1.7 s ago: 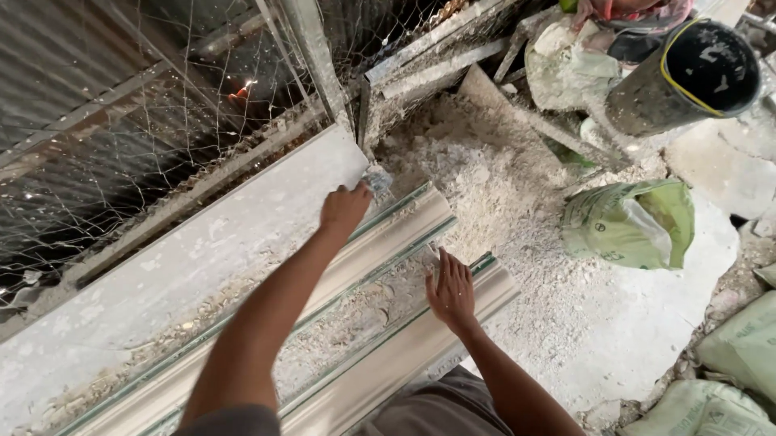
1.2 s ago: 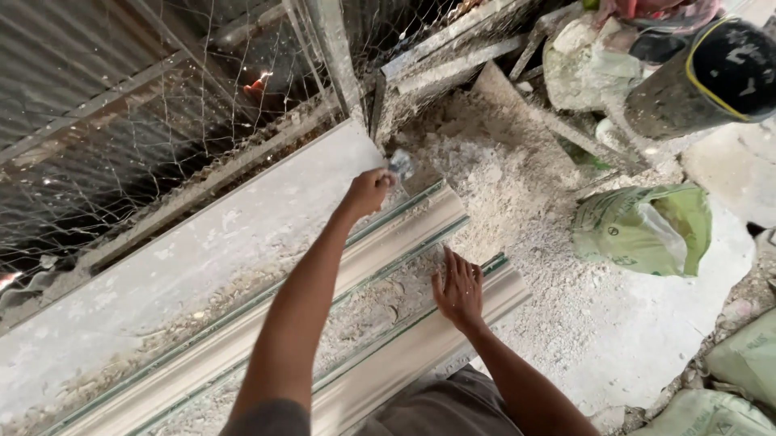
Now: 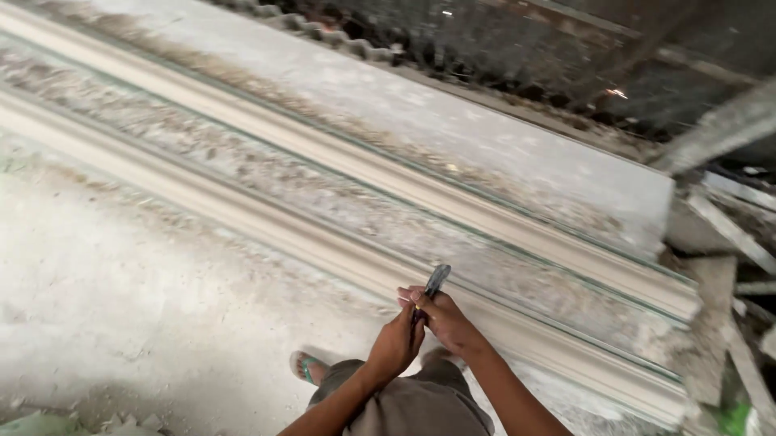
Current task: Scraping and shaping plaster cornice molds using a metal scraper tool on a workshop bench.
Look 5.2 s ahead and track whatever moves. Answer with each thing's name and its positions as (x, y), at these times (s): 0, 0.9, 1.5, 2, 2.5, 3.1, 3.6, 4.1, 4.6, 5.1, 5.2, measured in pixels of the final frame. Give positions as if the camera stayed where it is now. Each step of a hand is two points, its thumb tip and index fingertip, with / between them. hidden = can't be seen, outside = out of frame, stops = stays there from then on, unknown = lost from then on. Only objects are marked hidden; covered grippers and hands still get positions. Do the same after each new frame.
metal scraper with purple handle: (427, 294) (3, 266) outside outside outside outside outside outside outside outside outside
left hand: (423, 326)/(418, 308) (15, 285)/(2, 272) outside outside outside outside outside outside stops
right hand: (419, 292)/(406, 289) outside/(1, 266) outside outside outside outside outside outside outside outside outside

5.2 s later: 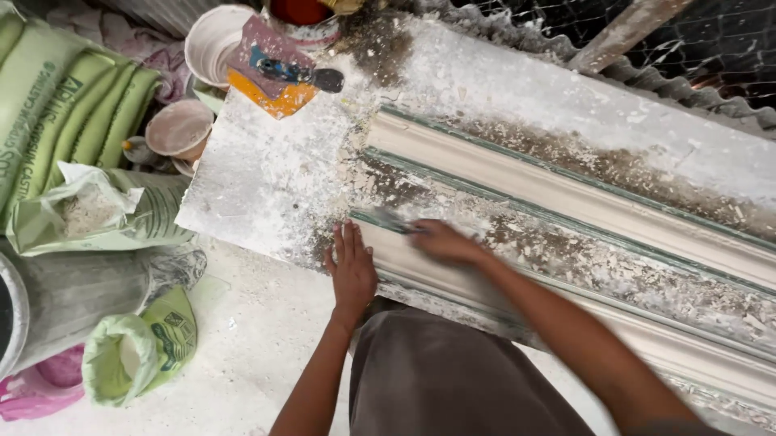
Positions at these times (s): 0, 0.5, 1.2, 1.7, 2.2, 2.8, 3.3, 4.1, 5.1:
metal scraper with purple handle: (405, 226) (382, 232) (388, 200) (342, 199) (385, 213) (415, 215) (447, 225) hidden (408, 236)
left hand: (367, 250)/(354, 226) (388, 256)/(384, 239) (377, 204)/(386, 199) (305, 191)/(344, 191) (357, 210)/(378, 208) (411, 220)/(415, 220) (437, 231)/(428, 226) (365, 226)/(365, 226) (384, 240)/(405, 232)
right hand: (409, 240)/(407, 238) (433, 265)/(409, 258) (502, 275)/(566, 284) (500, 275)/(563, 287) (501, 275)/(561, 281) (500, 276)/(562, 282) (498, 281)/(562, 290) (486, 197)/(471, 201) (571, 300)/(598, 284)

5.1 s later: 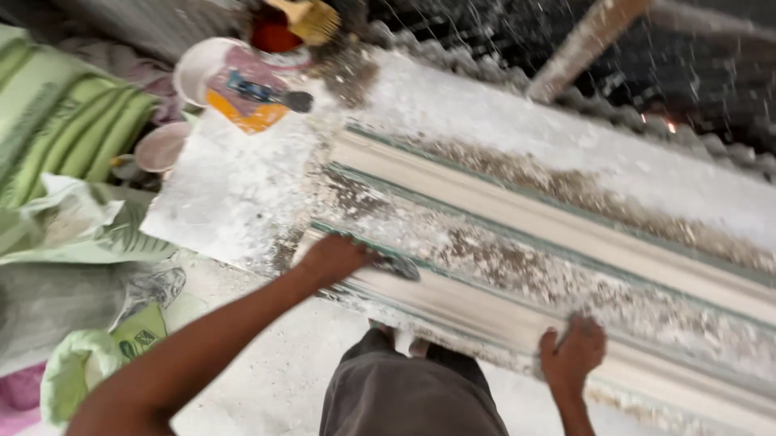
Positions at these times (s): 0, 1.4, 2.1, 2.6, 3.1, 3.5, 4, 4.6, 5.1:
metal scraper with purple handle: (381, 260) (420, 265) (466, 285) (410, 264) (468, 288) (455, 282) (433, 262) (433, 255) (469, 271)
left hand: (356, 263)/(378, 256) (400, 259)/(406, 253) (449, 280)/(447, 278) (387, 260)/(394, 254) (453, 285)/(453, 279) (444, 278)/(446, 274) (428, 268)/(425, 261) (422, 256)/(425, 251) (464, 274)/(459, 264)
right hand: (551, 331)/(579, 314) (571, 355)/(637, 367) (566, 356)/(634, 367) stops

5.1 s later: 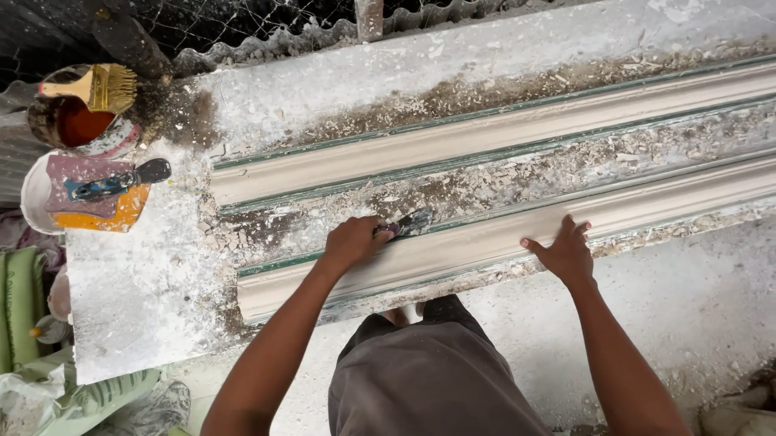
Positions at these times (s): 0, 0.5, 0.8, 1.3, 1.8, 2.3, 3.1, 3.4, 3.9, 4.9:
metal scraper with purple handle: (395, 229) (276, 253) (376, 230) (396, 233) (512, 211) (412, 244) (466, 235) (556, 214) (440, 221) (593, 198)
left hand: (391, 235)/(385, 229) (268, 263)/(264, 258) (371, 236)/(361, 236) (394, 240)/(377, 251) (498, 221)/(497, 224) (389, 254)/(407, 237) (456, 243)/(459, 237) (540, 229)/(538, 222) (434, 226)/(422, 217) (596, 202)/(572, 202)
right hand: (520, 243)/(573, 216) (516, 243)/(570, 216) (517, 244)/(570, 218) (517, 243)/(569, 216) (513, 248)/(565, 221) (514, 245)/(566, 220) (516, 248)/(566, 222) (515, 255)/(563, 228) (518, 245)/(567, 219) (655, 221)/(695, 198)

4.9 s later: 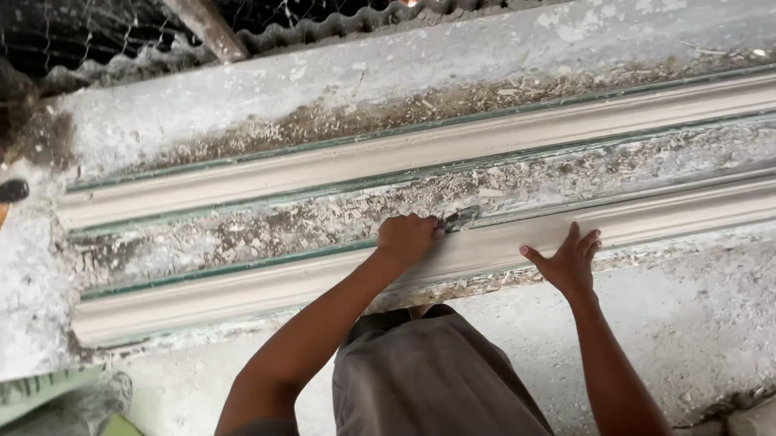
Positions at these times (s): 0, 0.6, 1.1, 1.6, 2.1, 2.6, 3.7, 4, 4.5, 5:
metal scraper with purple handle: (444, 224) (411, 249) (393, 258) (494, 239) (475, 234) (389, 245) (454, 240) (438, 244) (448, 245) (409, 238)
left hand: (442, 230)/(427, 228) (397, 259)/(422, 248) (366, 272)/(393, 258) (475, 248)/(493, 241) (471, 239)/(474, 229) (382, 250)/(384, 236) (450, 246)/(448, 234) (435, 248)/(434, 237) (447, 247)/(445, 238) (400, 245)/(400, 234)
right hand: (523, 249)/(581, 222) (522, 252)/(581, 225) (521, 260)/(581, 234) (523, 262)/(582, 234) (522, 262)/(583, 235) (522, 264)/(583, 238) stops

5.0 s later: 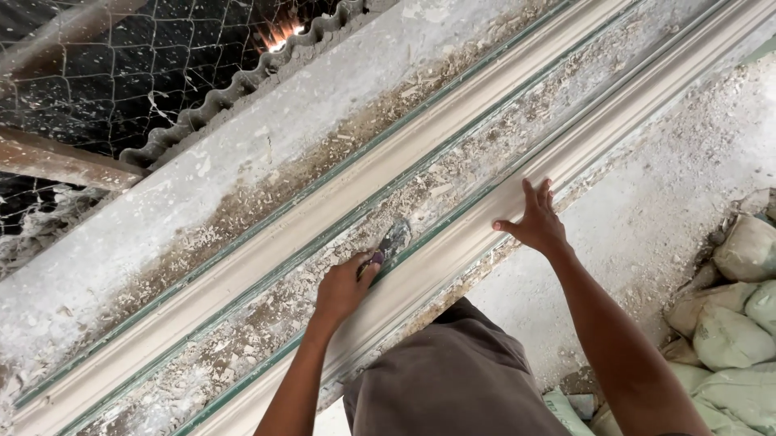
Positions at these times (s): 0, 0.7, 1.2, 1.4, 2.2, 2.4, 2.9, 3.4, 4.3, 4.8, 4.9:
metal scraper with purple handle: (381, 254) (445, 218) (485, 185) (437, 236) (469, 218) (572, 141) (453, 215) (565, 143) (623, 80) (557, 146) (552, 154)
left hand: (376, 266)/(370, 255) (442, 227)/(439, 216) (478, 201)/(492, 174) (415, 261)/(431, 236) (459, 235)/(467, 213) (571, 161)/(569, 154) (453, 225)/(439, 228) (563, 154)/(553, 161) (621, 89)/(606, 103) (544, 164)/(549, 146) (547, 167)/(546, 156)
right hand: (491, 225)/(529, 175) (493, 225)/(531, 175) (544, 198)/(547, 173) (592, 152)/(622, 114) (580, 161)/(624, 117) (578, 164)/(619, 118) (580, 160)/(620, 114) (581, 167)/(615, 120) (620, 135)/(616, 124) (650, 102)/(683, 67) (651, 103)/(686, 70)

